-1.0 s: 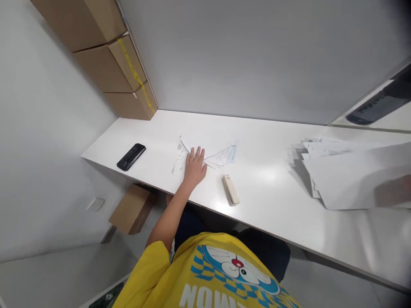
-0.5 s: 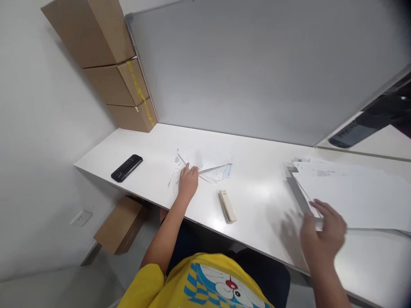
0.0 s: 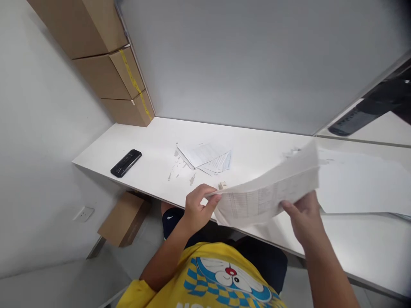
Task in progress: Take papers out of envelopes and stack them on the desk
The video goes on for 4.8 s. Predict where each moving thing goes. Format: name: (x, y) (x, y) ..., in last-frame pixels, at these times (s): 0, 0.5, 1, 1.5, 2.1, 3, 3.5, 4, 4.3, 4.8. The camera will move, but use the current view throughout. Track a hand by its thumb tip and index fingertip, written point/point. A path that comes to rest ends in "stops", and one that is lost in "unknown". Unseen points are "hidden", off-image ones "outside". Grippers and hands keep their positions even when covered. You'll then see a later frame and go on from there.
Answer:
cream stapler: (222, 186) (222, 186) (222, 186) (222, 186) (222, 186) (232, 196) (225, 201) stops
paper set with dense printed table: (266, 195) (257, 207) (268, 210) (273, 214) (267, 239) (283, 225) (314, 204) (343, 184) stops
white paper set with blank back: hidden hidden hidden hidden hidden hidden (207, 153) (216, 158) (213, 158) (289, 186)
left hand: (219, 195)/(219, 196) (219, 201)/(220, 194) (219, 212)/(213, 199) (228, 216)/(218, 197) (222, 215)/(225, 210) (227, 209)/(237, 209) (205, 167)/(199, 156) (201, 170)/(204, 161) (197, 171)/(204, 162) (232, 214)/(240, 202)
right hand: (276, 199)/(286, 181) (274, 204)/(276, 201) (292, 219)/(290, 217) (292, 222)/(291, 215) (289, 233)/(288, 238) unknown

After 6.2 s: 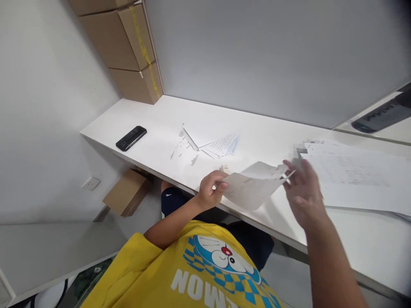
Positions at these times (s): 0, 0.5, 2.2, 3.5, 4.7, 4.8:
white paper set with blank back: (254, 186) (259, 198) (264, 210) (357, 173) (371, 170) (371, 170)
left hand: (222, 187)/(226, 181) (211, 185)/(212, 175) (226, 190)/(236, 177) (219, 163)/(224, 150) (201, 128)/(201, 132) (208, 126)/(207, 130)
right hand: (286, 195)/(297, 160) (274, 198)/(292, 187) (291, 217)/(288, 209) (347, 179)/(376, 179) (333, 168)/(333, 161) unknown

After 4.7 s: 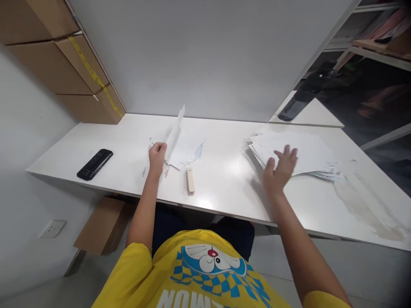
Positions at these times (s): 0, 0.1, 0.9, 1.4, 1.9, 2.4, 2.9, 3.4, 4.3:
printed form set: (175, 137) (173, 134) (180, 196) (182, 188) (169, 208) (199, 210) (246, 180) (234, 187) (216, 199)
white sheets with printed lines: hidden hidden (190, 173) (253, 152) (225, 150) (204, 148) stops
left hand: (166, 144)/(167, 147) (170, 142)/(171, 145) (167, 185)/(173, 185) (168, 189)/(170, 186) (166, 195)/(168, 186) (198, 187)/(200, 170) (219, 178)/(228, 165) (197, 179)/(199, 168) (192, 195)/(195, 176)

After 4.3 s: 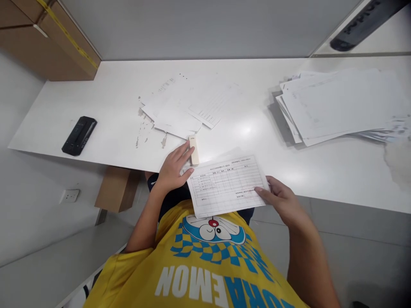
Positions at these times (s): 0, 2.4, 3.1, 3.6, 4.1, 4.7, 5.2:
white sheets with printed lines: (209, 104) (209, 104) (207, 100) (205, 114) (182, 107) (177, 118) (214, 176)
left hand: (194, 169)/(196, 147) (170, 136)/(160, 121) (149, 112)/(151, 116) (153, 121)/(153, 127) (146, 120)/(152, 120) (161, 131)/(150, 117) (171, 142)/(159, 120)

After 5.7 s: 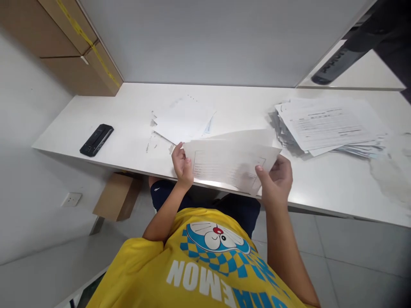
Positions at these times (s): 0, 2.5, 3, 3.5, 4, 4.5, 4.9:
white sheets with printed lines: (230, 161) (319, 122) (327, 115) (329, 119) stops
white paper set with sparse print: hidden (179, 124) (179, 124) (179, 124) (179, 124) (179, 124) (191, 160)
left hand: (188, 159)/(180, 141) (307, 157)/(284, 129) (294, 141)/(284, 114) (180, 145)/(182, 132) (168, 137)/(171, 137) (163, 136)/(166, 139) (162, 160)/(162, 160)

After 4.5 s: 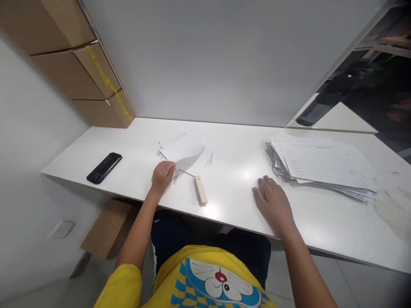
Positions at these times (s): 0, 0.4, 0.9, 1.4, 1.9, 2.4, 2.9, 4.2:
white paper set with sparse print: (186, 157) (198, 193) (206, 197) (234, 218) (239, 217) (280, 188) (322, 157) (322, 157)
white paper set: hidden (189, 151) (189, 151) (189, 151) (189, 151) (189, 151) (189, 151) (239, 194)
left hand: (171, 168)/(173, 170) (170, 192)/(168, 190) (173, 200)/(175, 195) (195, 202)/(199, 189) (204, 208)/(212, 204) (205, 204)/(210, 200) (205, 204)/(211, 200) (207, 223)/(215, 221)
right hand: (256, 188)/(257, 180) (228, 200)/(232, 179) (237, 201)/(232, 197) (260, 217)/(264, 225) (260, 215)/(259, 218) unknown

